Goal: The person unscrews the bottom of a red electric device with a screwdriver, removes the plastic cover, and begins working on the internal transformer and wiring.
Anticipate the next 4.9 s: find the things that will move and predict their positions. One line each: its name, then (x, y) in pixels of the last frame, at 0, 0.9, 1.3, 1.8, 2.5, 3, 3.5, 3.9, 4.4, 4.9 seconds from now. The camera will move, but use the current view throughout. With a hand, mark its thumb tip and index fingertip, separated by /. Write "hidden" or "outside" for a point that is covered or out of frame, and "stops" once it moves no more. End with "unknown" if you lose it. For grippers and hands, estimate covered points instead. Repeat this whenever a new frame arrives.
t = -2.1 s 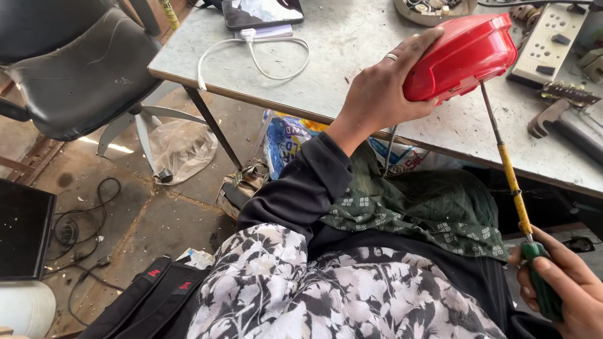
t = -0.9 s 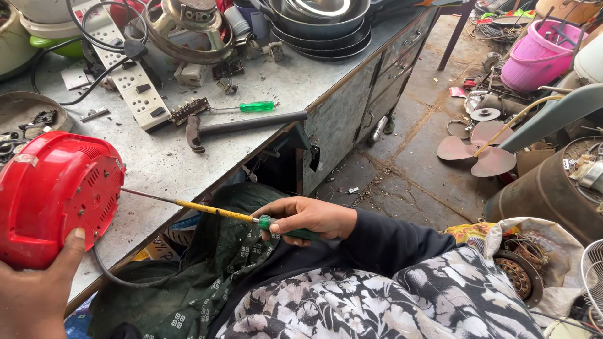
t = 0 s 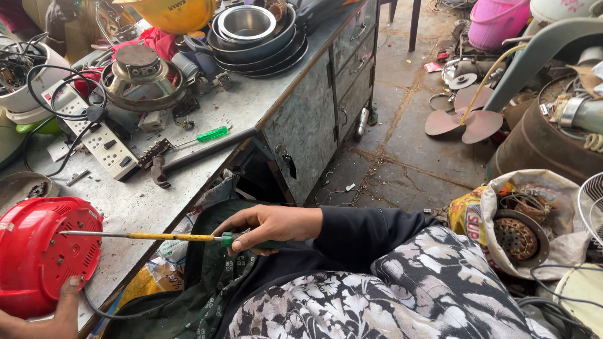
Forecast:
round red electric appliance: (45, 254) (42, 254) (46, 250) (39, 246) (54, 251) (41, 256) (47, 252) (49, 249) (53, 245) (53, 242)
long screwdriver with yellow shaft and green handle: (174, 236) (174, 249) (190, 247) (225, 232) (232, 244) (226, 248) (227, 249) (228, 248) (230, 247) (215, 256)
left hand: (76, 273)/(2, 271) (69, 281)/outside (80, 288)/outside (77, 264)/outside (82, 275)/outside (55, 280)/outside (62, 276)/outside (69, 271)/outside (74, 268)/outside (79, 265)/outside
right hand: (236, 245)/(214, 237) (237, 255)/(213, 245) (248, 253)/(227, 246) (278, 235)/(261, 228) (280, 235)/(266, 237) (276, 238)/(259, 243) (275, 238)/(258, 244) (276, 237)/(260, 243) (277, 235)/(262, 242) (267, 261)/(242, 250)

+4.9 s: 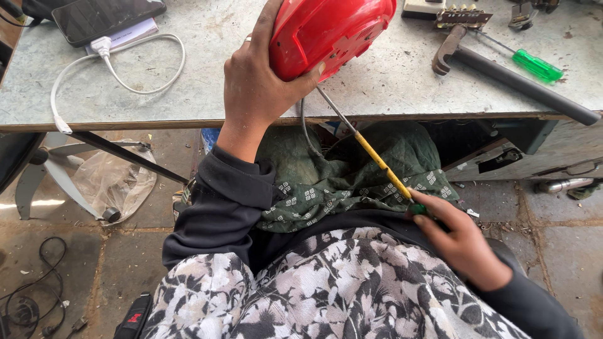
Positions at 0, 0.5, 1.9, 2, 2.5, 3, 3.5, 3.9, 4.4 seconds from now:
round red electric appliance: (330, 30) (324, 29) (317, 21) (317, 22) (317, 23) (302, 23) (313, 25) (320, 28) (291, 22)
long screwdriver with yellow shaft and green handle: (386, 168) (391, 168) (378, 164) (377, 165) (376, 157) (371, 160) (374, 158) (385, 161) (409, 153)
left hand: (319, 67)/outside (316, 62)/outside (308, 59)/outside (309, 59)/outside (309, 59)/outside (289, 55)/outside (301, 57)/outside (310, 56)/outside (267, 49)/(240, 10)
right hand: (418, 221)/(413, 191) (433, 221)/(407, 191) (419, 206)/(396, 182) (417, 205)/(395, 182) (401, 210)/(398, 172) (401, 214)/(394, 181) (401, 204)/(398, 167) (415, 212)/(410, 175) (432, 214)/(425, 172)

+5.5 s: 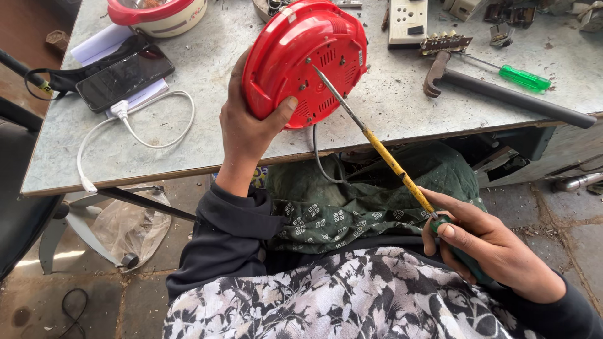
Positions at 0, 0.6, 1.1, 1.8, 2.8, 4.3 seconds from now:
round red electric appliance: (306, 64) (314, 63) (320, 65) (323, 66) (332, 64) (300, 58)
long screwdriver with yellow shaft and green handle: (400, 172) (412, 171) (423, 178) (424, 179) (454, 164) (409, 79)
left hand: (293, 102)/(251, 50) (304, 103)/(258, 46) (310, 106)/(268, 48) (312, 106)/(270, 48) (326, 104)/(281, 43) (287, 97)/(244, 55)
right hand: (446, 225)/(421, 191) (460, 229)/(434, 192) (473, 235)/(444, 198) (474, 236)/(445, 201) (496, 226)/(487, 179) (446, 109)/(451, 89)

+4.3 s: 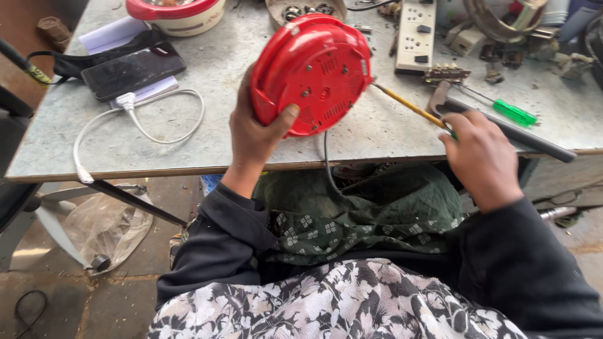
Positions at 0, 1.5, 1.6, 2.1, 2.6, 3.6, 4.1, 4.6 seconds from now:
small green-handled screwdriver: (497, 104) (497, 104) (497, 104) (497, 104) (500, 106) (391, 123) (370, 125) (371, 123)
left hand: (295, 109)/(256, 64) (304, 118)/(260, 66) (305, 118)/(261, 65) (300, 115)/(256, 68) (300, 118)/(260, 68) (303, 115)/(264, 64) (305, 115)/(264, 63) (308, 115)/(269, 61)
right hand: (441, 136)/(446, 118) (325, 83)/(325, 76) (319, 85)/(329, 77) (330, 99)/(329, 83) (519, 116)/(525, 103) (404, 135)/(390, 137) (384, 138)/(371, 137) (388, 132)/(368, 137)

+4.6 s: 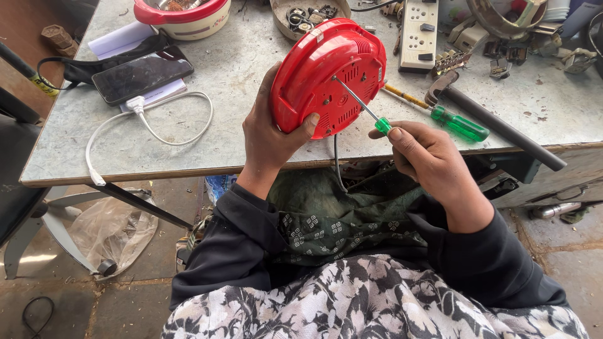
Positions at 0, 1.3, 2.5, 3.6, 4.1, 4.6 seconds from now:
small green-handled screwdriver: (380, 122) (389, 100) (386, 99) (385, 105) (391, 103) (384, 103)
right hand: (395, 131)/(374, 136) (399, 113)/(393, 90) (388, 114)/(393, 87) (378, 120)/(388, 93) (382, 110)/(392, 79) (387, 115)/(382, 87)

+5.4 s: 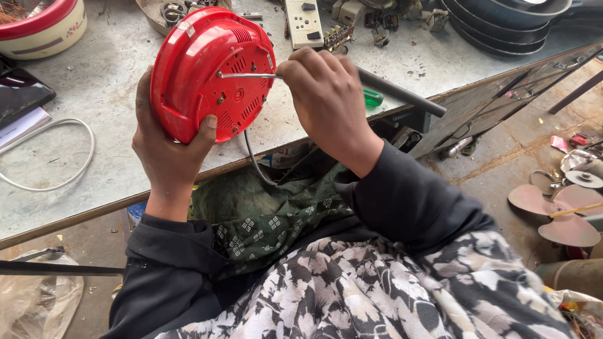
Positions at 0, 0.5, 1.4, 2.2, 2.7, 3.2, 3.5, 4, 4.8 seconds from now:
round red electric appliance: (213, 75) (207, 80) (190, 89) (166, 111) (161, 125) (171, 117) (170, 114) (167, 115) (198, 98)
small green-handled screwdriver: (281, 76) (249, 94) (223, 116) (222, 123) (227, 136) (235, 141) (232, 137) (227, 136) (265, 81)
left hand: (215, 116)/(148, 76) (210, 123)/(146, 84) (201, 134)/(128, 100) (183, 159)/(97, 124) (183, 184)/(98, 145) (192, 174)/(106, 134) (194, 174)/(109, 131) (192, 174)/(103, 136) (214, 147)/(138, 101)
right hand: (291, 79)/(283, 71) (225, 83)/(225, 66) (202, 96)/(199, 81) (205, 108)/(178, 93) (212, 119)/(186, 107) (219, 112)/(192, 106) (216, 106)/(194, 102) (213, 109)/(191, 100) (232, 82)/(233, 49)

